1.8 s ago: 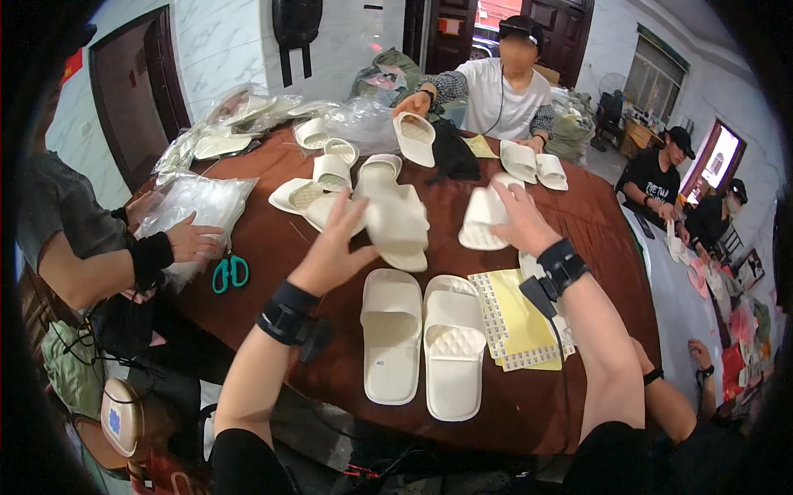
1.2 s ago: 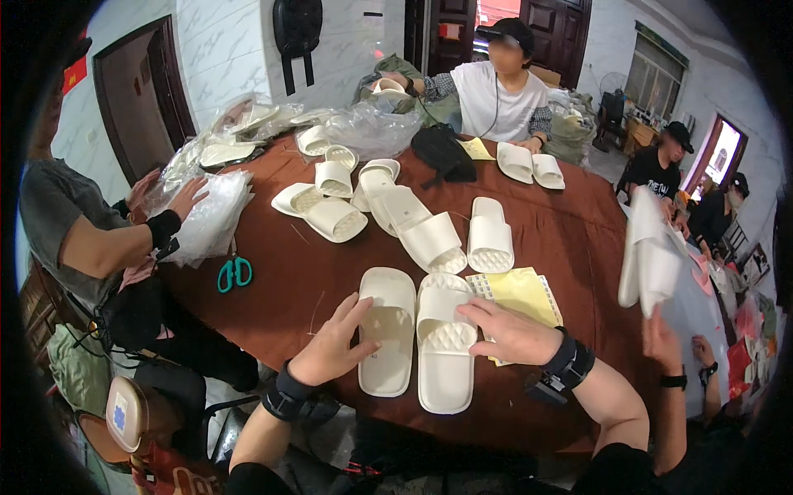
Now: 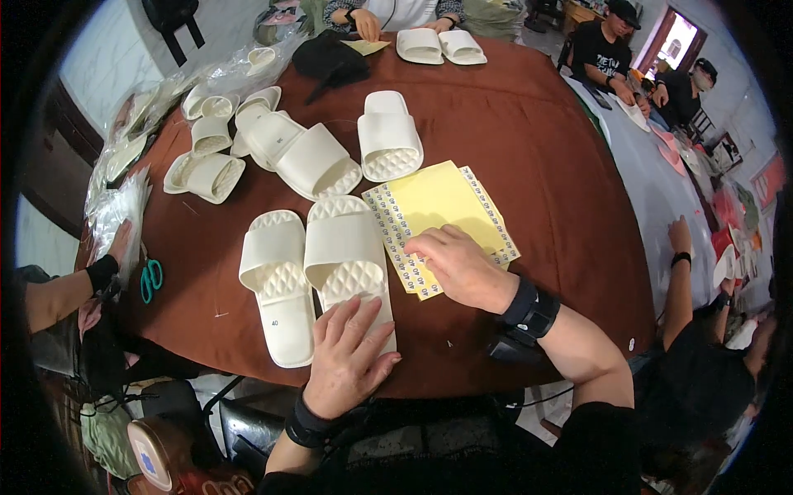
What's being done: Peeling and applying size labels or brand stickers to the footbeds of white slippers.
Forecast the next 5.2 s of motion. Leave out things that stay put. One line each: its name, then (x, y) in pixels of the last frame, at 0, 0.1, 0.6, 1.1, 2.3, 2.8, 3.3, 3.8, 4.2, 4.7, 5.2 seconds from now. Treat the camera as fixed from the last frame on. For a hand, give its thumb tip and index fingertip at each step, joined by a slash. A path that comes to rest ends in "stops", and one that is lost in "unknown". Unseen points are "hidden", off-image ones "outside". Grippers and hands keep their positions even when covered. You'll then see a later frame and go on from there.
white slipper: (304, 155) (304, 155) (304, 155) (304, 155) (304, 155) (304, 155) (304, 155) (304, 155) (304, 155) (346, 125) (531, 114)
white slipper: (389, 136) (389, 136) (389, 136) (389, 136) (389, 136) (389, 136) (389, 136) (389, 136) (389, 136) (407, 107) (556, 109)
left hand: (391, 355)/(388, 324) (391, 354)/(387, 324) (376, 350)/(381, 318) (378, 343)/(383, 317) (345, 338)/(349, 318) (272, 316)/(260, 295) (225, 283)/(212, 265) (276, 281)/(254, 236) (282, 294)/(254, 242) (284, 297)/(254, 244) (287, 298)/(258, 244)
right hand: (429, 261)/(411, 251) (428, 262)/(408, 252) (418, 267)/(395, 253) (412, 267)/(392, 255) (403, 263)/(390, 254) (401, 264)/(388, 257) (430, 263)/(418, 256) (426, 247)/(403, 227) (361, 166)/(330, 118) (391, 120)/(375, 98) (549, 86)/(549, 83)

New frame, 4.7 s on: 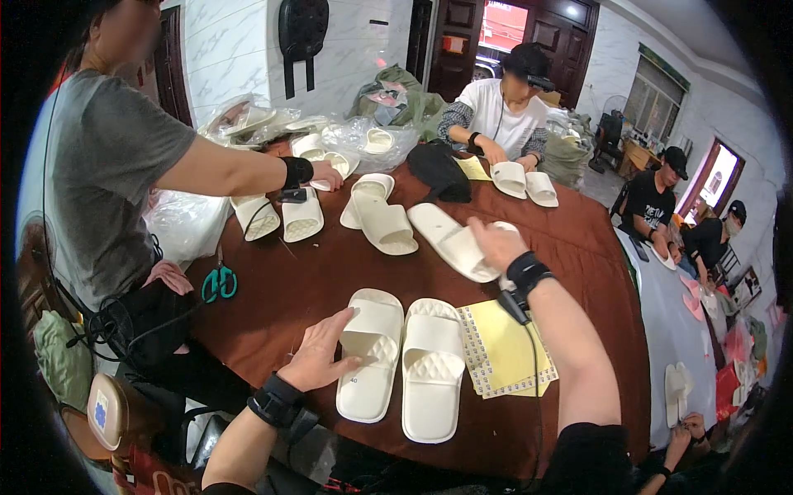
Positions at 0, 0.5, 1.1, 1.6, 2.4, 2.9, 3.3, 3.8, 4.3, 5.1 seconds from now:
white slipper: (452, 243) (587, 267) (594, 273) (594, 273) (594, 273) (594, 273) (594, 273) (594, 273) (594, 273) (651, 291)
white slipper: (499, 243) (607, 265) (620, 278) (620, 278) (620, 278) (620, 278) (620, 278) (620, 278) (620, 278) (660, 296)
white slipper: (385, 225) (385, 225) (383, 222) (493, 238) (462, 216) (445, 213) (461, 203) (564, 268) (567, 266) (639, 284)
white slipper: (365, 197) (365, 197) (365, 197) (365, 197) (423, 203) (426, 199) (441, 183) (547, 254) (550, 244) hidden
left hand: (357, 363)/(350, 310) (360, 365)/(353, 312) (366, 370)/(354, 316) (361, 364)/(353, 311) (362, 373)/(354, 320) (361, 379)/(351, 321) (361, 377)/(354, 320) (356, 372)/(351, 316) (345, 369)/(338, 315) (340, 372)/(329, 317)
right hand: (484, 249)/(478, 226) (606, 244)/(606, 241) (405, 234)/(389, 207) (502, 241)/(503, 230) (489, 217)/(475, 199) (460, 217)/(446, 196) (481, 214)/(473, 183) (581, 274)/(576, 245) (534, 275)/(529, 258) (625, 282)/(627, 284)

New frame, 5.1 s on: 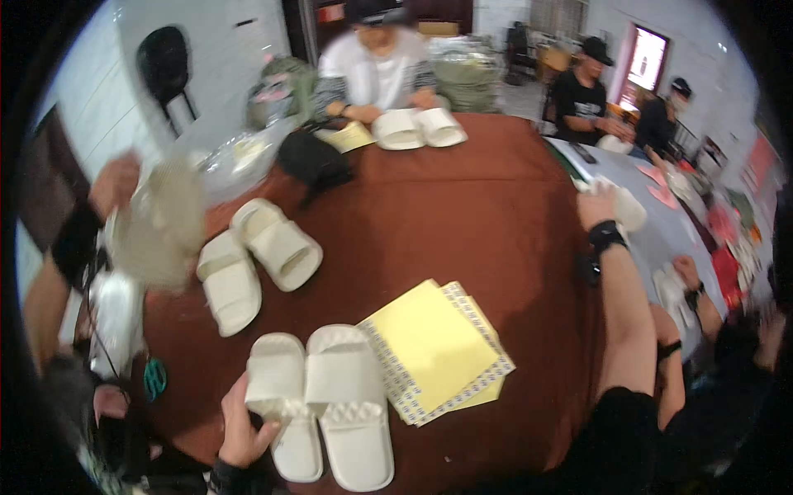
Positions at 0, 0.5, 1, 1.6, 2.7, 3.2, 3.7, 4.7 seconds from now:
white slipper: (278, 244) (278, 244) (289, 245) (465, 211) (584, 235) stops
left hand: (280, 424)/(246, 375) (290, 423)/(258, 373) (294, 417)/(260, 367) (290, 414)/(258, 367) (300, 435)/(273, 387) (365, 479)/(365, 461) (427, 459)/(428, 431) (436, 443)/(430, 409)
right hand: (581, 201)/(584, 202) (339, 255)/(311, 220) (311, 259)/(291, 224) (483, 235)/(474, 194) (401, 401)/(379, 385) (448, 381)/(434, 375) (442, 371)/(426, 365) (439, 377)/(420, 370)

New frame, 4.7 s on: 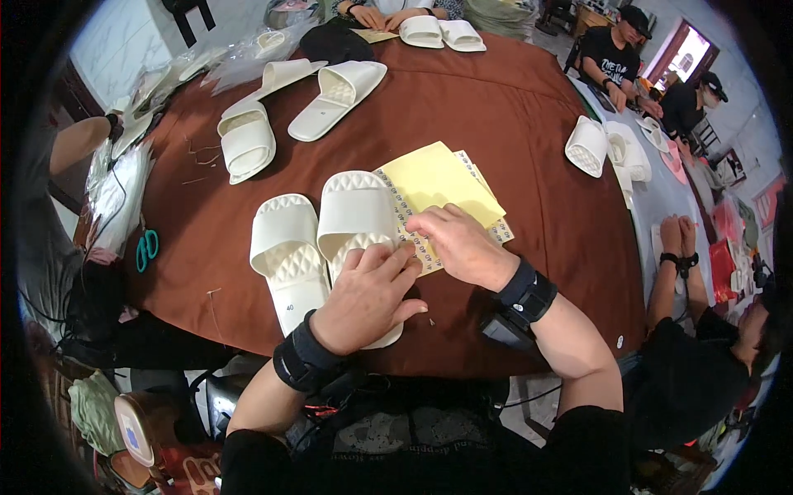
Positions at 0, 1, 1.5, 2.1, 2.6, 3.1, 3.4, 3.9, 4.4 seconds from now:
white slipper: (290, 262) (290, 262) (290, 262) (290, 262) (290, 262) (290, 262) (298, 270) (276, 279) (254, 240)
white slipper: (361, 247) (361, 247) (361, 247) (361, 247) (361, 247) (361, 247) (362, 258) (366, 247) (398, 182)
small size sticker: hidden (374, 294) (375, 292) (377, 288) (377, 289) (377, 290) (377, 290) (374, 290) (367, 213)
left hand: (420, 309)/(419, 267) (321, 311)/(327, 293) (362, 320)/(370, 299) (367, 315)/(374, 291) (371, 319)/(385, 286) (299, 303)/(298, 279) (258, 264)/(251, 222) (250, 268)/(239, 223) (233, 243)/(201, 215)
right hand: (431, 238)/(413, 227) (415, 287)/(396, 272) (410, 282)/(405, 276) (416, 281)/(402, 266) (423, 279)/(406, 262) (423, 269)/(409, 253) (378, 270)/(363, 243) (363, 228)/(349, 173) (464, 155)/(468, 173)

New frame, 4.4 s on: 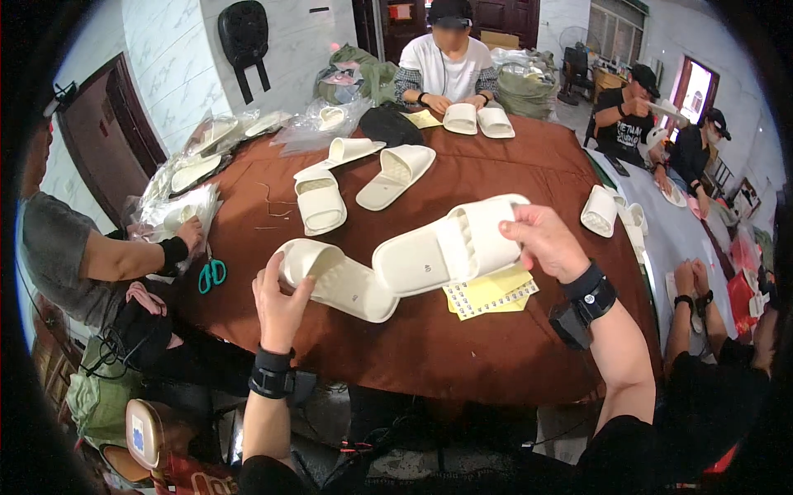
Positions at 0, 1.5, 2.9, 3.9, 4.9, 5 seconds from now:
white slipper: (335, 280) (578, 201) stops
white slipper: (452, 245) (582, 197) stops
white slipper: (322, 209) (322, 209) (374, 274) (381, 306) (362, 324) (353, 324)
white slipper: (315, 184) (315, 184) (398, 204) (487, 231) (407, 300) (407, 300)
small size sticker: hidden hidden hidden (473, 263) (432, 313) (432, 313)
left hand: (309, 282)/(284, 254) (358, 264)/(345, 228) (344, 316)/(346, 276) (309, 300)/(305, 279) (349, 305)/(356, 279) (343, 349)/(339, 314)
right hand: (500, 224)/(504, 238) (608, 223)/(599, 220) (500, 228)/(492, 211) (541, 208)/(537, 212) (484, 253)/(476, 240) (479, 260)/(471, 253)

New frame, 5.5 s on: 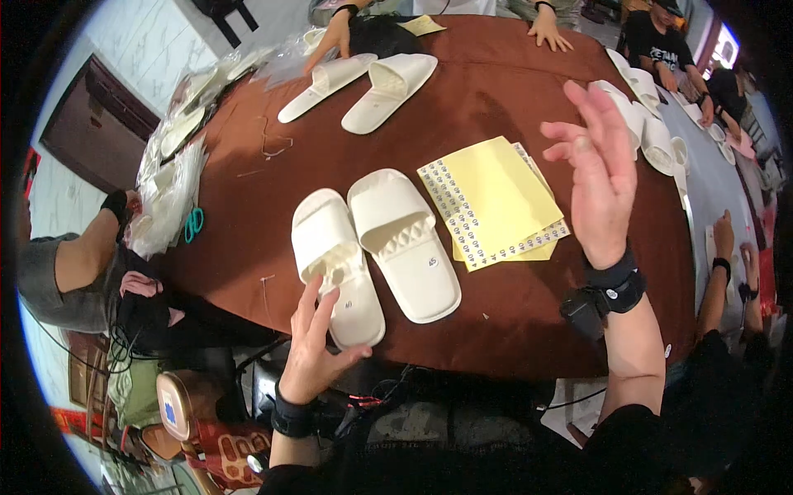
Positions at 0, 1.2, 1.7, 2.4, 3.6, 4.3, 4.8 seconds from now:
white slipper: (337, 266) (327, 241) stops
left hand: (362, 350)/(334, 291) (415, 321)/(419, 289) (417, 320)/(420, 286) (417, 322)/(420, 286) (415, 317)/(416, 294) stops
right hand: (571, 142)/(582, 88) (487, 215)/(472, 204) (484, 226)/(465, 215) (482, 225)/(464, 218) (449, 256)/(433, 247) (446, 254)/(429, 239) (449, 247)/(431, 234)

